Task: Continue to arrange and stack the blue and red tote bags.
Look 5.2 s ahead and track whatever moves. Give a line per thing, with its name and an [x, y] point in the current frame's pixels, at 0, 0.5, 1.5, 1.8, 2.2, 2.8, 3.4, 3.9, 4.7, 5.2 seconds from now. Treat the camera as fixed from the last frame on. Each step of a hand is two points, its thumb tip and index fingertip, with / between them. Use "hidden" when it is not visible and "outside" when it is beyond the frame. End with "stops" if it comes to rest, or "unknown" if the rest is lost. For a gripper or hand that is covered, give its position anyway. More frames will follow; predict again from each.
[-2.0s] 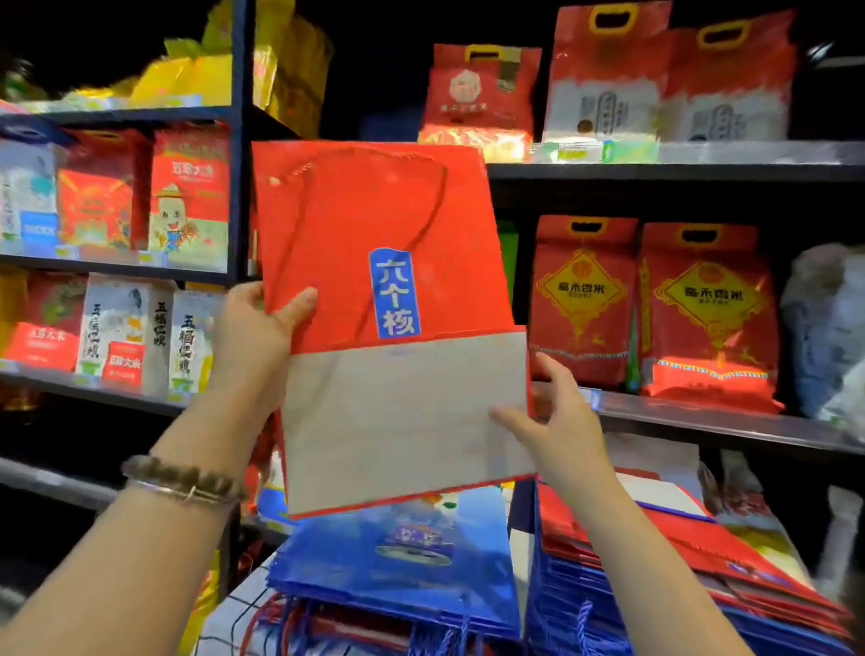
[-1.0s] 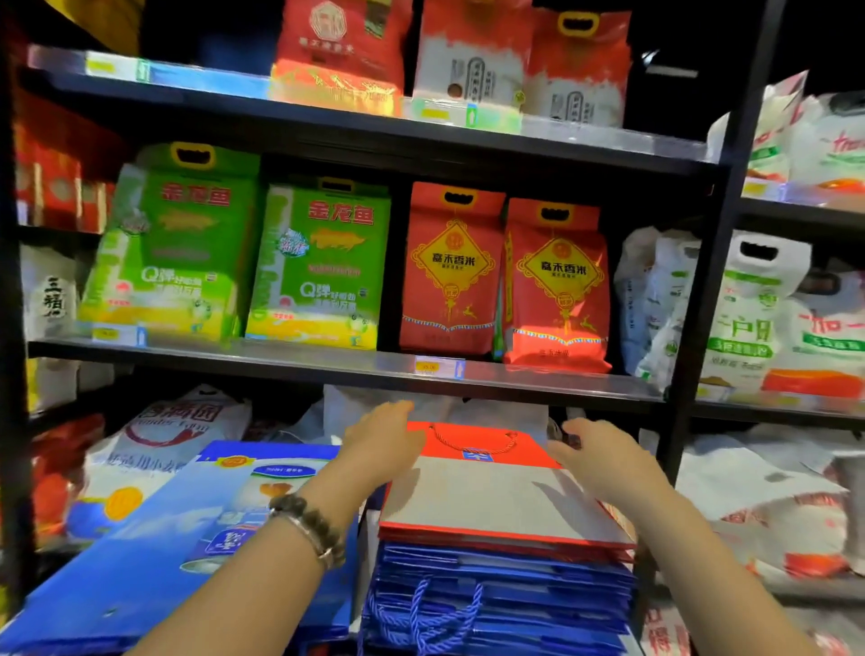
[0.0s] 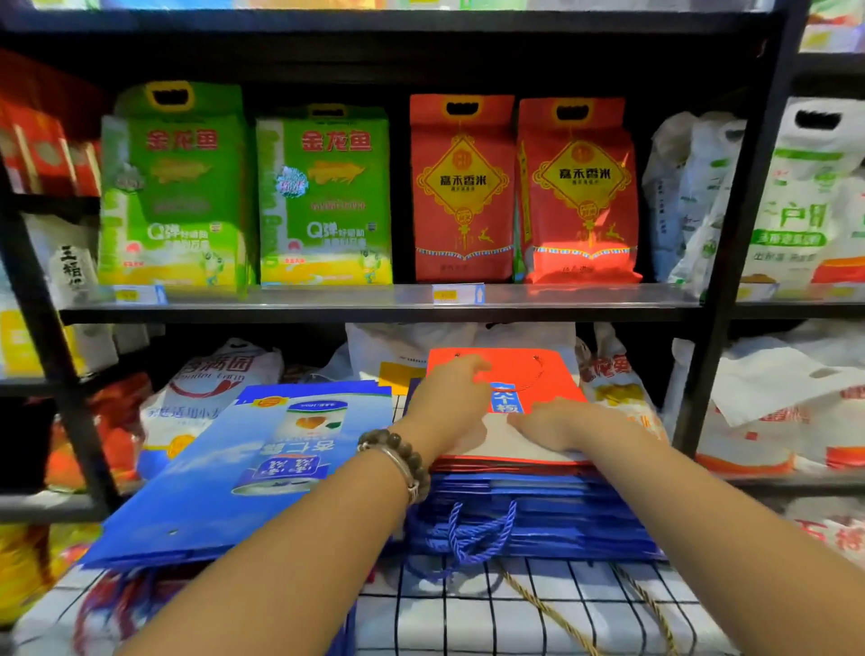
red tote bag with white base: [511, 406] [491, 400] stops
blue almond-drink tote bag: [264, 467] [266, 477] [205, 529] [214, 521] [221, 517] [236, 522] [244, 518] [223, 523] [227, 519] [219, 512]
left hand: [478, 383]/[487, 363] [244, 505]/[236, 491] [226, 592]/[220, 619] [153, 544]/[142, 595] [102, 541]/[130, 497] [177, 556]/[172, 558] [171, 572]/[186, 542] [157, 567]/[185, 490] [190, 560]/[200, 522] [71, 526]/[76, 516]
right hand: [507, 412]/[525, 405] [321, 470]/[331, 456] [228, 442]/[232, 424] [273, 442]/[272, 417] [206, 538]/[199, 515] [186, 620]/[195, 569] [188, 623]/[196, 576] [188, 582]/[210, 593] [181, 636]/[203, 647] [304, 602]/[282, 561]

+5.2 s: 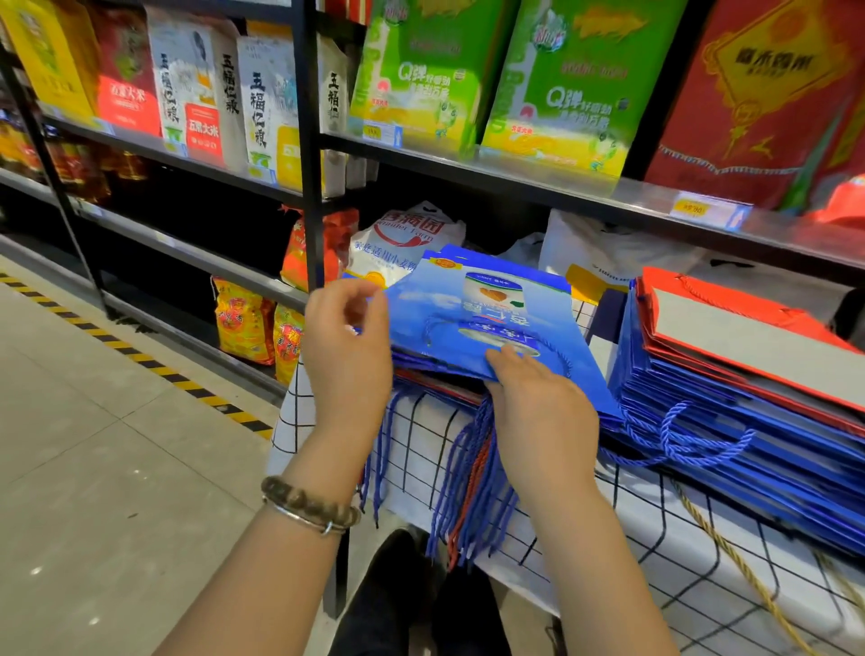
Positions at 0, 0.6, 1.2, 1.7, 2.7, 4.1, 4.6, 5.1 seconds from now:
blue almond-drink tote bag: [487, 325] [474, 168] [463, 317] [452, 314] [460, 313] [457, 313] [470, 301] [469, 300]
left hand: [377, 292]/[383, 286] [465, 307]/[480, 255] [438, 339]/[451, 327] [422, 347]/[439, 333] [513, 315]/[511, 322] [511, 359]/[494, 372] [532, 364]/[500, 361] [503, 316]/[502, 333]
right hand: [498, 428]/[495, 388] [515, 310]/[526, 287] [376, 426]/[376, 414] [527, 298]/[521, 337] [551, 317]/[545, 303] [518, 367]/[528, 392] [504, 385]/[531, 402] [517, 390]/[505, 387]

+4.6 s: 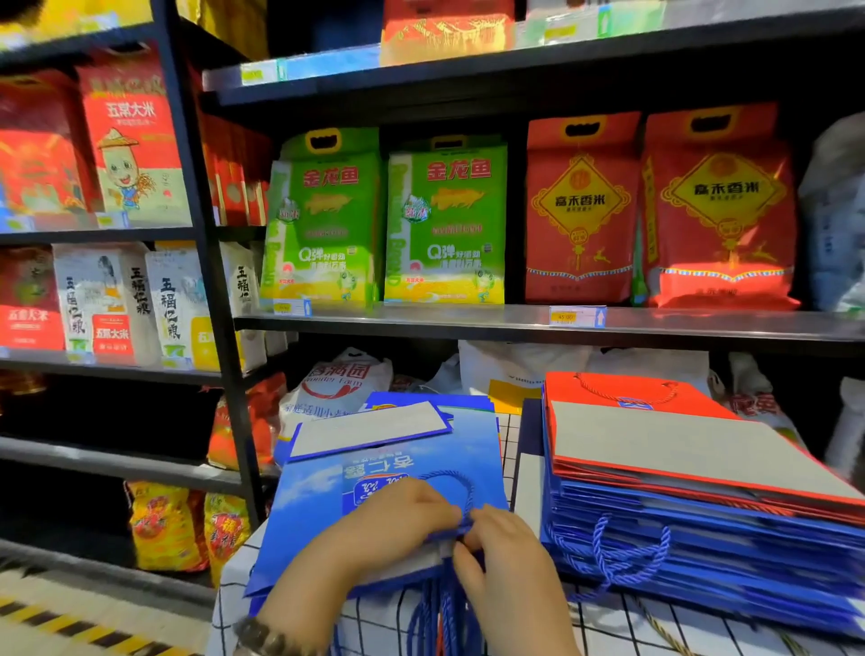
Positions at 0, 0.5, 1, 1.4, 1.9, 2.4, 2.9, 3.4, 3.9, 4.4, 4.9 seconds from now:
blue almond-drink tote bag: [378, 480] [378, 478] [371, 420] [348, 334] [500, 301] [660, 407] [660, 420] [640, 431] [644, 431] [649, 417] [649, 417]
left hand: [459, 519]/[426, 528] [422, 473]/[424, 493] [298, 473]/[293, 421] [268, 329]/[265, 317] [397, 311]/[368, 255] [582, 391]/[567, 349] [603, 366]/[587, 348] [670, 455]/[640, 440] [634, 436]/[624, 451] [443, 440]/[443, 431] [365, 507]/[353, 483]
right hand: [439, 551]/[467, 563] [445, 560]/[441, 552] [484, 412]/[469, 411] [469, 318]/[491, 261] [607, 314]/[640, 268] [755, 416]/[769, 394] [719, 390]/[729, 385] [646, 450]/[671, 436] [628, 441]/[658, 438] [548, 403]/[552, 388] [472, 539]/[497, 549]

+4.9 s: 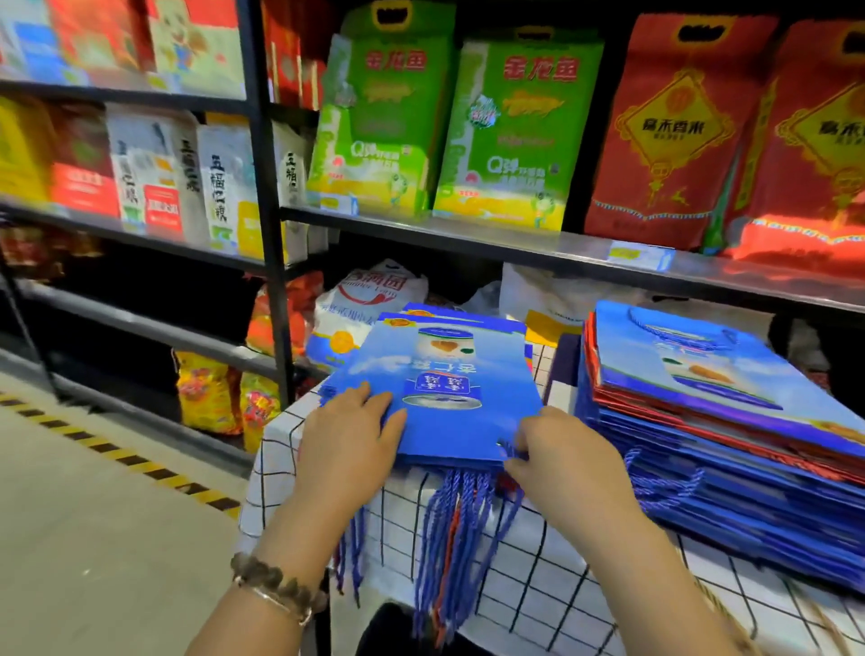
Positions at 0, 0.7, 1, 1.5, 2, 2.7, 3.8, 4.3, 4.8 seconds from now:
blue almond-drink tote bag: [443, 385] [415, 410] [426, 408] [427, 406] [447, 410] [454, 409] [454, 390] stops
left hand: [402, 400]/[390, 378] [423, 472]/[421, 483] [375, 405]/[379, 423] [403, 362]/[405, 370] [395, 448]/[382, 410] [390, 430]/[380, 434] [386, 443]/[379, 449] [395, 405]/[383, 411] [385, 463]/[373, 454]
right hand: [503, 444]/[526, 456] [484, 357]/[488, 349] [472, 365]/[477, 334] [378, 431]/[393, 462] [392, 412]/[400, 405] [398, 416]/[403, 410] [398, 423]/[403, 421] [414, 429]/[388, 406] [413, 412]/[390, 399]

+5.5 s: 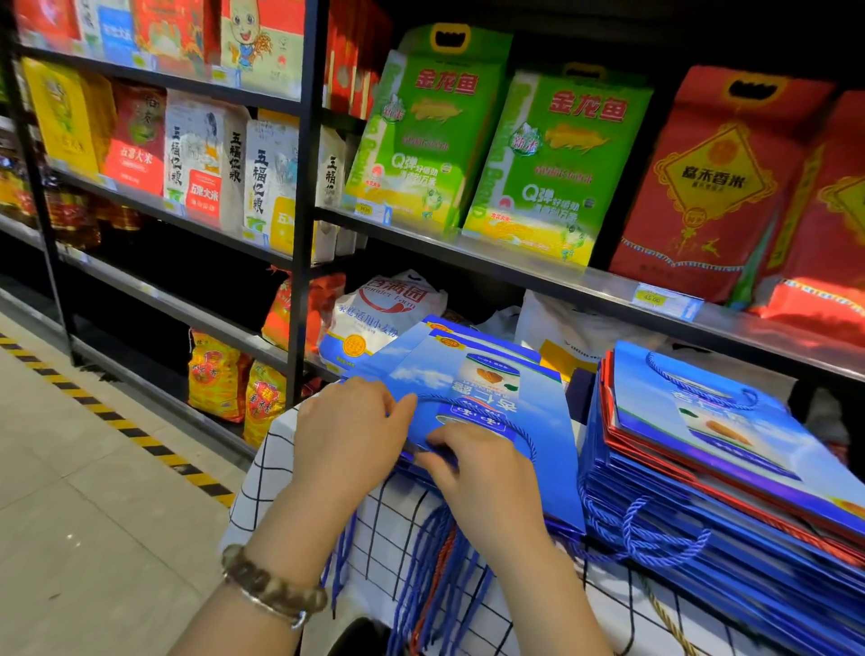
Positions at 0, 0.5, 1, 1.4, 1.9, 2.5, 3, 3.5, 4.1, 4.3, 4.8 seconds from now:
blue almond-drink tote bag: [476, 406] [481, 404] [527, 295] [460, 379] [440, 388] [429, 389] [425, 385] [426, 390] [435, 403] [432, 396] [418, 404]
left hand: [413, 388]/[389, 422] [406, 373]/[394, 397] [491, 397]/[502, 352] [429, 422]/[434, 391] [404, 424]/[387, 431] [393, 376]/[395, 418] [479, 426]/[442, 435] [501, 375]/[497, 404] [453, 449]/[439, 448] [474, 438]/[453, 447] [469, 476]/[467, 472]
right hand: [415, 438]/[420, 429] [415, 463]/[426, 420] [584, 339]/[552, 333] [495, 418]/[505, 407] [471, 442]/[461, 465] [453, 406]/[446, 426] [487, 380]/[480, 392] [496, 415]/[500, 435] [528, 415]/[527, 402] [528, 410]/[521, 400] [497, 441]/[485, 426]

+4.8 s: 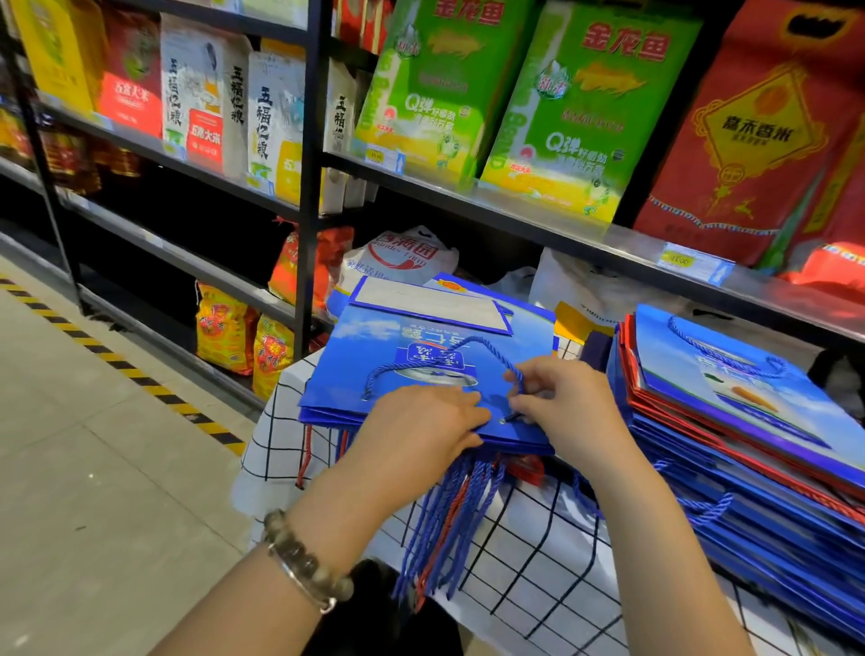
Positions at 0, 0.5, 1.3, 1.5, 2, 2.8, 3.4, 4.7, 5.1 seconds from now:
blue almond-drink tote bag: [432, 358] [427, 360] [428, 351] [432, 344] [425, 355] [426, 357] [463, 325] [734, 255] [765, 393]
left hand: [484, 433]/[481, 429] [473, 432]/[462, 443] [473, 392]/[469, 398] [485, 414]/[467, 416] [487, 424]/[464, 457] [488, 357]/[465, 381] [317, 280]/[342, 245] [636, 242]/[645, 175] [691, 359]/[693, 323]
right hand: [513, 399]/[501, 384] [495, 400]/[480, 383] [489, 412]/[478, 364] [501, 403]/[486, 362] [499, 424]/[486, 434] [495, 442]/[503, 431] [568, 374]/[557, 377] [825, 307]/[862, 270] [839, 430]/outside

